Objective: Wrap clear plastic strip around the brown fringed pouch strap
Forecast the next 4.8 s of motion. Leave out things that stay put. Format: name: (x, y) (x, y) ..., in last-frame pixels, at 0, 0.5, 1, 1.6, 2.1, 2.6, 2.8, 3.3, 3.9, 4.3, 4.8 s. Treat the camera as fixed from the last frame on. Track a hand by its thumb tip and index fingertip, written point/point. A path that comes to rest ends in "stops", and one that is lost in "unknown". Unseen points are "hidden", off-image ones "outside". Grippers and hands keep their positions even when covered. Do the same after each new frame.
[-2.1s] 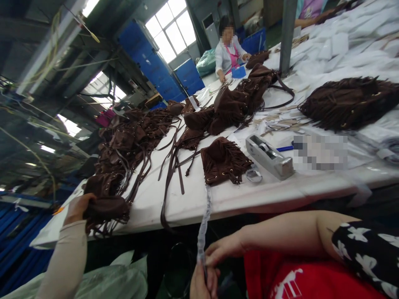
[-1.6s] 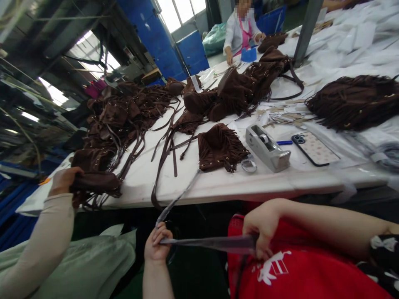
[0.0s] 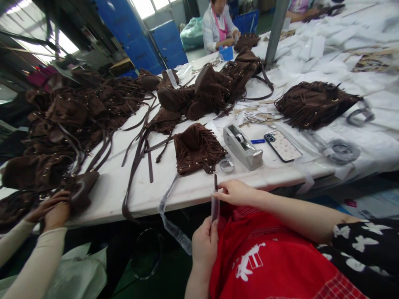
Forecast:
clear plastic strap sleeve: (186, 243) (182, 241) (181, 236) (175, 225) (179, 237) (172, 229) (174, 223) (171, 223) (174, 226) (175, 230) (175, 232)
left hand: (215, 222)/(219, 221) (209, 214)/(216, 220) (209, 205)/(210, 202) (204, 185)/(204, 187) (215, 196)/(214, 196) (212, 192)/(207, 185) (210, 191)/(209, 193) (212, 197)/(210, 189) (211, 193)/(210, 191) (212, 199)/(209, 189) (213, 194)/(211, 189)
right hand: (215, 195)/(218, 192) (209, 173)/(210, 182) (203, 181)/(204, 180) (205, 176)/(205, 173) (210, 182)/(212, 178) (212, 188)/(213, 189) (212, 183)/(210, 181) (209, 185)/(208, 186) (207, 188)/(206, 185) (209, 188)/(208, 187) (212, 186)/(211, 181)

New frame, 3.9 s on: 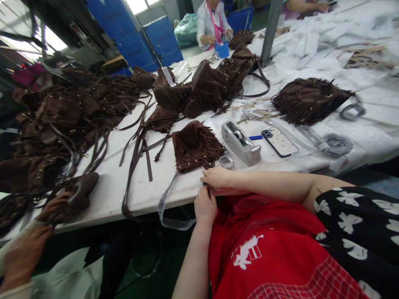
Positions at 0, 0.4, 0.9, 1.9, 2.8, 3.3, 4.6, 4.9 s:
clear plastic strap sleeve: (175, 223) (176, 227) (177, 229) (171, 231) (172, 234) (171, 229) (177, 214) (203, 189)

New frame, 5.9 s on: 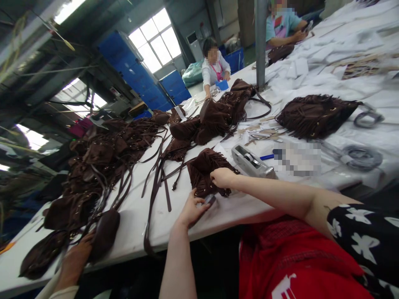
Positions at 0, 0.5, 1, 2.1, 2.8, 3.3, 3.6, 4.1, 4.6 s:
clear plastic strap sleeve: (209, 200) (206, 198) (201, 205) (205, 206) (221, 199) (206, 194) (199, 194) (199, 194) (208, 197)
left hand: (209, 205)/(208, 204) (206, 201)/(205, 203) (197, 201)/(198, 204) (206, 210)/(204, 212) (222, 198)/(217, 202) (205, 186)/(206, 191) (198, 187)/(197, 190) (197, 188)/(196, 191) unknown
right hand: (215, 180)/(214, 180) (229, 178)/(225, 177) (228, 176)/(226, 176) (224, 174)/(224, 168) (221, 173)/(221, 173) (228, 174)/(224, 171) (228, 175)/(225, 168) (227, 177)/(225, 169) (229, 173)/(226, 173)

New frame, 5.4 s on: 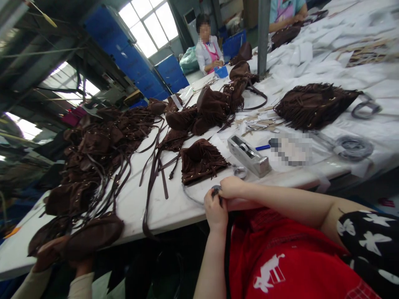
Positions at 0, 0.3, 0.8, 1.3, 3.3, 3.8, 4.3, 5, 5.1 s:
clear plastic strap sleeve: (216, 192) (217, 194) (219, 192) (220, 192) hidden hidden (218, 182) stops
brown paper strip: hidden hidden hidden hidden hidden (263, 123) (282, 131) (254, 148) (252, 155)
left hand: (223, 198)/(222, 193) (224, 200)/(220, 196) (226, 201)/(223, 198) (225, 201)/(220, 201) unknown
right hand: (219, 192)/(223, 189) (221, 191)/(219, 189) (222, 190)/(223, 186) (220, 192)/(219, 186) (255, 133)/(252, 136) (267, 129)/(271, 127) (288, 135)/(286, 136) (267, 151)/(268, 151) (264, 157)/(265, 157)

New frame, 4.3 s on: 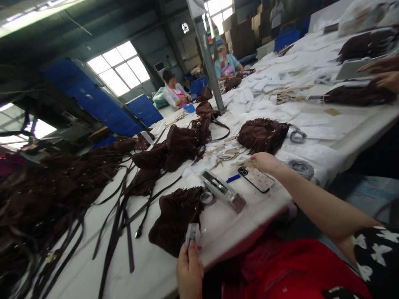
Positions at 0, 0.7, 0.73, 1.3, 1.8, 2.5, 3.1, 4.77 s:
clear plastic strap sleeve: (193, 235) (191, 235) (192, 236) (194, 237) (194, 236) (193, 234) (198, 237) (213, 242)
brown paper strip: (246, 160) (222, 187) (220, 197) (227, 237) (214, 236) (211, 235) (196, 237) (220, 249)
left hand: (192, 241)/(196, 244) (190, 239)/(193, 241) (190, 240)/(193, 242) (191, 239)/(196, 243) (190, 237)/(193, 243) (190, 233)/(193, 232) (196, 236)/(198, 243) (220, 249)/(218, 243)
right hand: (251, 164)/(250, 164) (234, 190)/(235, 188) (231, 197)/(234, 196) (219, 233)/(229, 239) (220, 234)/(227, 237) (220, 234)/(222, 240) (202, 232)/(208, 238) (225, 255)/(223, 253)

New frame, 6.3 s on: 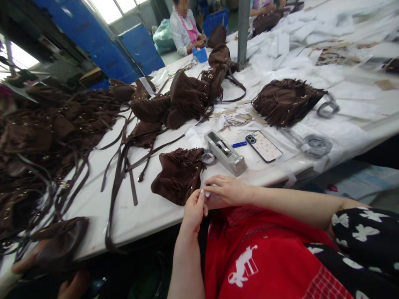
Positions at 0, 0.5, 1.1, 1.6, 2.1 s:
right hand: (215, 197)/(204, 191) (237, 153)/(236, 159) (242, 166)/(246, 170) (210, 191)/(213, 195) (205, 191)/(214, 197)

